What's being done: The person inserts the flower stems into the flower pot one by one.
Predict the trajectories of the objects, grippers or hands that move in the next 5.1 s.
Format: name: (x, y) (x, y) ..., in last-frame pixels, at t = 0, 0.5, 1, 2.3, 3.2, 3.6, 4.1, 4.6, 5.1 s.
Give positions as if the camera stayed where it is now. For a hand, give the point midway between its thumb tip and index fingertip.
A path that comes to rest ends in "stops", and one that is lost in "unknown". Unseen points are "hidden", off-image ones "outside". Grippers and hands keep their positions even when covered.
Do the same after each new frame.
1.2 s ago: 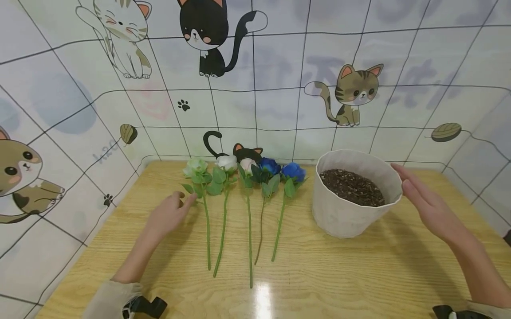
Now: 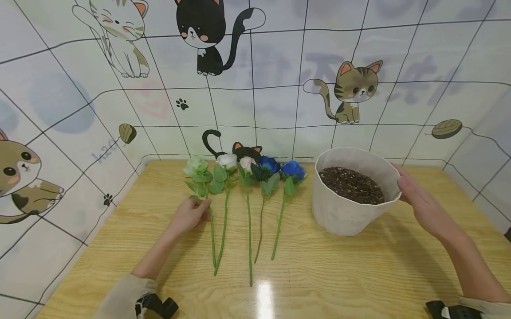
pale green rose: (208, 200) (203, 200) (200, 190) (223, 151) (246, 129) (265, 104) (290, 88) (307, 96) (315, 103)
left hand: (212, 210) (208, 198) (204, 188) (229, 158) (255, 137) (274, 116) (303, 97) (319, 105) (325, 114)

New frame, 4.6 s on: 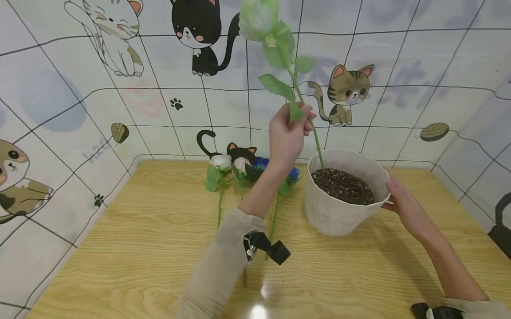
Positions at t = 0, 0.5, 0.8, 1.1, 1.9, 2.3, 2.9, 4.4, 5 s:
pale green rose: (301, 97) (309, 105) (312, 107) (311, 110) (313, 120) stops
left hand: (313, 106) (318, 115) (321, 116) (322, 119) (324, 130) (322, 133) (322, 135) (272, 155) (246, 166)

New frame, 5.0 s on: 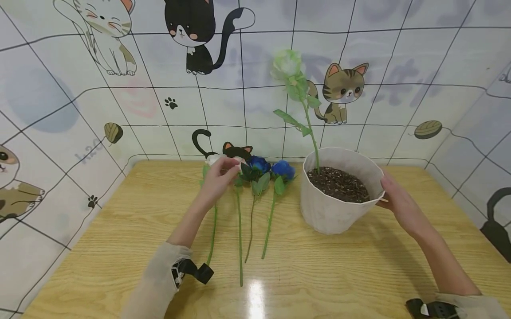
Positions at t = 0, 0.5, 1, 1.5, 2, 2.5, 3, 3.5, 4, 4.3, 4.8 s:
white rose: (216, 209) (216, 209) (216, 209) (216, 206) (216, 206) (213, 204) (212, 191) (217, 178) (232, 165) (247, 150) (273, 120)
left hand: (241, 166) (221, 177) (214, 187) (221, 197) (219, 199) (219, 192) (217, 178) (224, 169) (239, 160) (256, 151) (282, 122)

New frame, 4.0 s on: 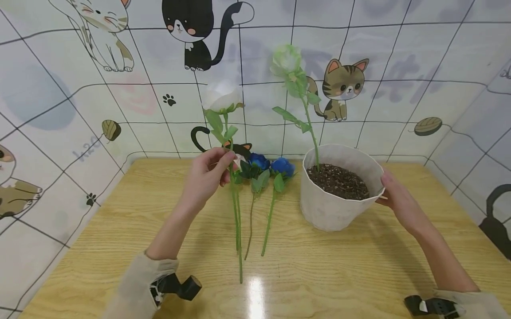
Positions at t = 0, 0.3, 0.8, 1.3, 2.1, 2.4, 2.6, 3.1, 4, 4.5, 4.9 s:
white rose: (232, 163) (246, 148) (273, 117) (307, 90) (334, 90) (339, 95) (339, 99) (338, 105) (348, 109) (351, 110) (353, 109)
left hand: (239, 157) (255, 149) (282, 118) (315, 85) (342, 78) (347, 91) (346, 96) (344, 99) (356, 108) stops

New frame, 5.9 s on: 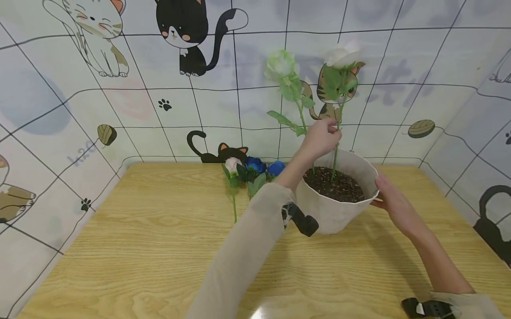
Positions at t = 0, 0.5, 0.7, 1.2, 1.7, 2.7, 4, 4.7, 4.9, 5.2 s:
pale pink rose: (235, 213) (235, 213) (235, 213) (235, 213) (235, 213) (235, 213) (230, 214) (227, 209) (224, 204) (224, 197)
left hand: (342, 127) (342, 123) (347, 122) (355, 141) (320, 161) (236, 175) (237, 197) (235, 188) (234, 183) (233, 176)

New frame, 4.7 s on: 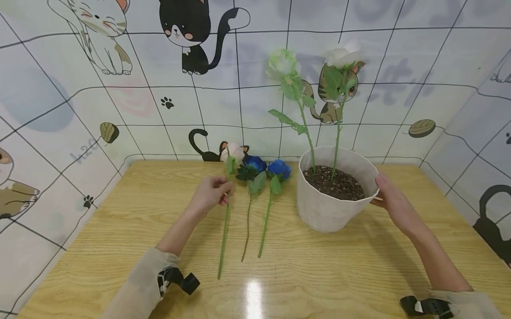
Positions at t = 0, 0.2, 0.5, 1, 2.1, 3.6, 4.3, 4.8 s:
pale pink rose: (228, 206) (226, 201) (225, 193) (227, 175) (265, 144) (354, 118) (364, 115) (373, 119)
left hand: (236, 187) (235, 181) (234, 174) (238, 160) (277, 131) (362, 108) (374, 115) (383, 122)

